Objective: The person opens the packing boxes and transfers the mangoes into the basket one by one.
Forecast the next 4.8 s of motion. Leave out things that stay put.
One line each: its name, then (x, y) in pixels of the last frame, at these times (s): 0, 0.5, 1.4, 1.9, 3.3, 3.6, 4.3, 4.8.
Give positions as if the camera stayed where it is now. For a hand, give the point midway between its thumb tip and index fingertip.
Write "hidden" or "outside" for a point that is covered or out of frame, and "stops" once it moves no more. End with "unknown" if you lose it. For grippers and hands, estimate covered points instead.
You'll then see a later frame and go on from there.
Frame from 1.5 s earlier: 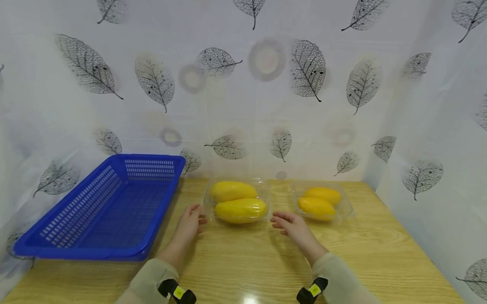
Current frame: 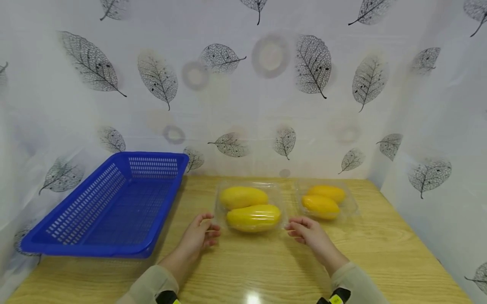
clear plastic clamshell box: (250, 208) (254, 212) (258, 218) (259, 220) stops
large yellow mango: (244, 198) (247, 202) (251, 207) (251, 209) stops
large yellow mango: (253, 218) (257, 223) (261, 230) (262, 232) stops
left hand: (212, 220) (216, 225) (218, 232) (217, 234) (222, 242) stops
right hand: (291, 221) (295, 228) (300, 234) (298, 238) (300, 249) stops

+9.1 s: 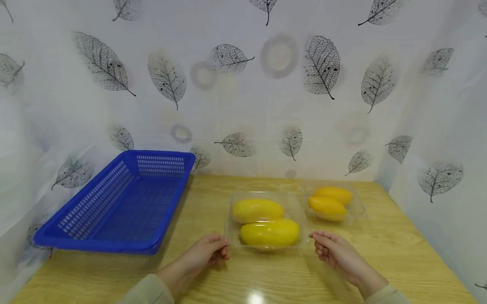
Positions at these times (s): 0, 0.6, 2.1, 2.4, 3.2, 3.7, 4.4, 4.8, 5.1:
left hand: (229, 244) (227, 246) (227, 240) (228, 226) (250, 212) (261, 209) (265, 210) stops
right hand: (311, 236) (310, 204) (304, 229) stops

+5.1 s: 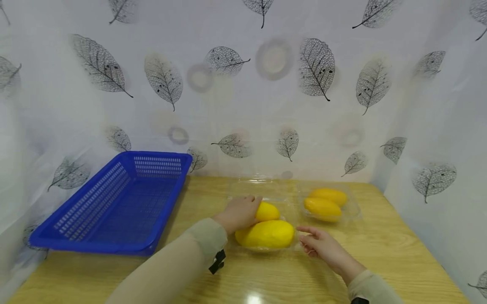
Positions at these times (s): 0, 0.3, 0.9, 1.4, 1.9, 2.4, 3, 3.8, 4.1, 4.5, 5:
large yellow mango: (255, 212) (256, 212) (255, 212) (255, 212) (255, 211) (255, 208) (260, 204) (260, 195) (254, 186) (245, 171) (220, 157)
left hand: (261, 209) (261, 207) (260, 208) (259, 209) (259, 207) (262, 209) (262, 201) (257, 195) (249, 186) (238, 171) (213, 158)

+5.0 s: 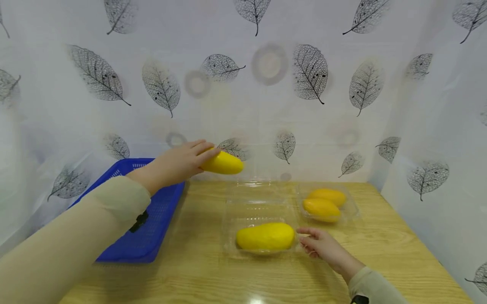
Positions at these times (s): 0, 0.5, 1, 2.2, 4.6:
large yellow mango: (218, 161) (176, 156) (149, 164) (153, 191) hidden
left hand: (212, 162) (169, 154) (143, 163) (149, 189) unknown

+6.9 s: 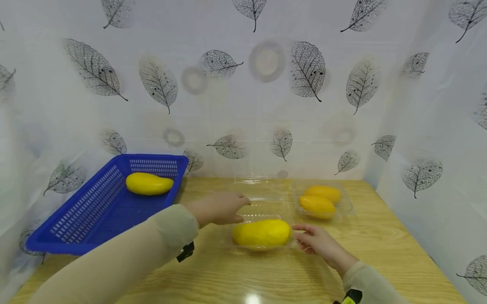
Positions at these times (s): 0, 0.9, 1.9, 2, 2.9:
left hand: (246, 212) (267, 230) (270, 232) stops

